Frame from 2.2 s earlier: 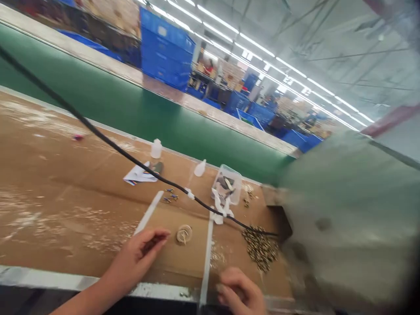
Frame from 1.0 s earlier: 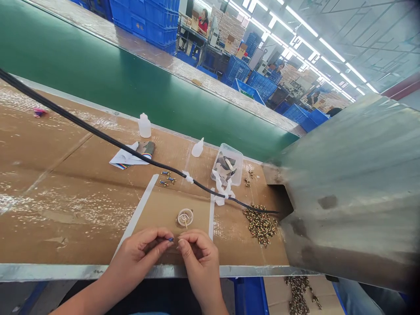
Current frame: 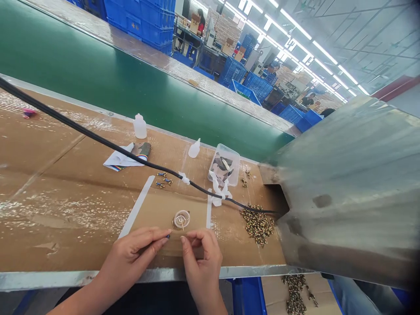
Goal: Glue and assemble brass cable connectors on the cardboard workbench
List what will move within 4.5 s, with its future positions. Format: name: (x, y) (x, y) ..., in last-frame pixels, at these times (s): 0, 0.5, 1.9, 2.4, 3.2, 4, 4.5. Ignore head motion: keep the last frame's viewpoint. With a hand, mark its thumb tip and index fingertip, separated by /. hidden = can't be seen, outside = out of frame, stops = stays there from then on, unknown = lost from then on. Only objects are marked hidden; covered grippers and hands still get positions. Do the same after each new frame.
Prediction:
thin wooden glue stick: (182, 226) (183, 222) (176, 234) (177, 235) (185, 229) (178, 235) (177, 236)
left hand: (164, 241)/(173, 234) (165, 238)/(173, 230) (164, 240)/(171, 233) (164, 239)/(168, 233) (164, 241)/(168, 233) (162, 241)/(162, 237) (162, 241)/(162, 237)
right hand: (187, 240)/(185, 240) (190, 229)/(186, 226) (190, 239)/(185, 239) (192, 242)/(187, 243) (200, 233)/(195, 235) (196, 237)/(192, 243) (192, 236)/(188, 243)

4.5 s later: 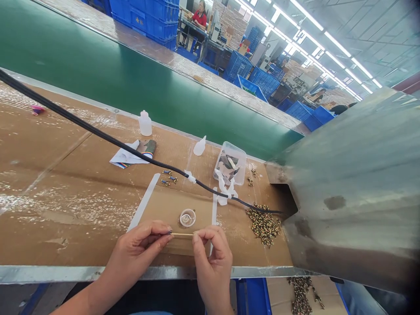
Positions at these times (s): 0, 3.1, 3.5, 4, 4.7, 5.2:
small blue connector sleeve: (170, 233) hidden (179, 239) (179, 245) (180, 246) (182, 247)
thin wooden glue stick: (183, 234) (189, 221) stops
brass connector plug: hidden (234, 226) (228, 225) (199, 253) (188, 252) (189, 243)
right hand: (199, 236)/(194, 242) (238, 229)/(235, 225) (231, 231)/(227, 231) (203, 248)/(199, 249) (188, 250)/(192, 257) (192, 245)/(189, 242)

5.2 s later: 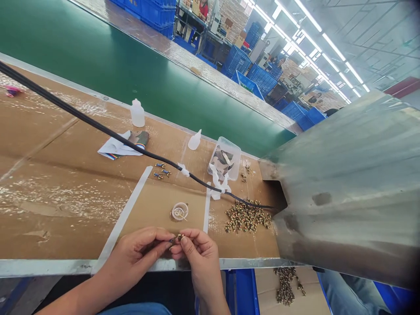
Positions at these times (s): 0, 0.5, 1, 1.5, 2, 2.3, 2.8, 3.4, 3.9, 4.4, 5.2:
small blue connector sleeve: (173, 241) (172, 242) (173, 242) (173, 241) (172, 243) (173, 243) (174, 247) (175, 246) (174, 246) stops
brass connector plug: (180, 236) (176, 240) (175, 240) (175, 240) (175, 241) (176, 241) (177, 245) (178, 244) (177, 245) stops
left hand: (167, 245)/(174, 244) (168, 243)/(175, 243) (169, 243)/(175, 245) (167, 245)/(174, 244) (167, 245)/(173, 244) (168, 245)/(174, 245) (163, 251)/(175, 250) stops
right hand: (182, 238)/(180, 235) (178, 243)/(177, 244) (177, 243)/(176, 246) (178, 243)/(175, 246) (178, 244)/(174, 248) (178, 245)/(176, 249) (180, 249)/(177, 255) (181, 247)/(177, 253) (181, 249)/(176, 253) stops

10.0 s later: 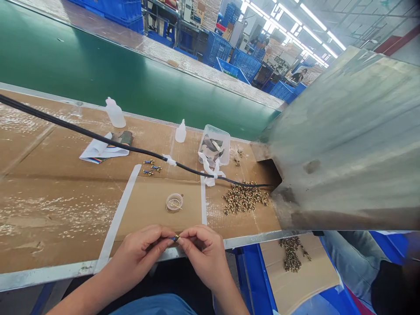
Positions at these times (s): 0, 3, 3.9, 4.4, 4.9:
left hand: (170, 241)/(176, 240) (155, 220)/(155, 212) (162, 233)/(170, 228) (163, 234)/(172, 228) (165, 233)/(174, 226)
right hand: (181, 240)/(178, 242) (286, 254)/(285, 251) (173, 227)/(166, 235) (170, 232)/(167, 233) (175, 231)/(163, 229)

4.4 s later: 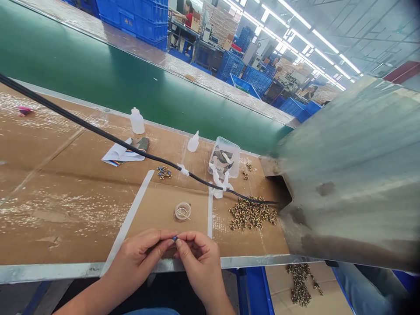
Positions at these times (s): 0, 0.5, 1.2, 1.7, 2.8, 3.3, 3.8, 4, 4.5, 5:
thin wooden glue stick: (184, 214) (184, 214) (185, 216) (187, 215) (183, 223) (187, 215) (182, 223) (181, 224) (182, 223) (185, 211)
small blue connector sleeve: (175, 239) (174, 239) (171, 225) stops
left hand: (170, 243)/(179, 238) (172, 242)/(181, 235) (171, 231)/(175, 224) (170, 229)/(172, 222) (171, 230)/(173, 225) (169, 230)/(171, 227) (169, 231)/(168, 227) (170, 230)/(169, 226) (170, 230)/(173, 225) (171, 233)/(171, 225)
right hand: (178, 241)/(174, 242) (182, 241)/(171, 237) (193, 225)/(190, 218) (199, 217)/(195, 221) (199, 227)/(196, 229) (197, 218)/(193, 220) (199, 224)/(196, 232) (198, 225)/(194, 232) (197, 224)/(194, 230) (196, 215)/(193, 216)

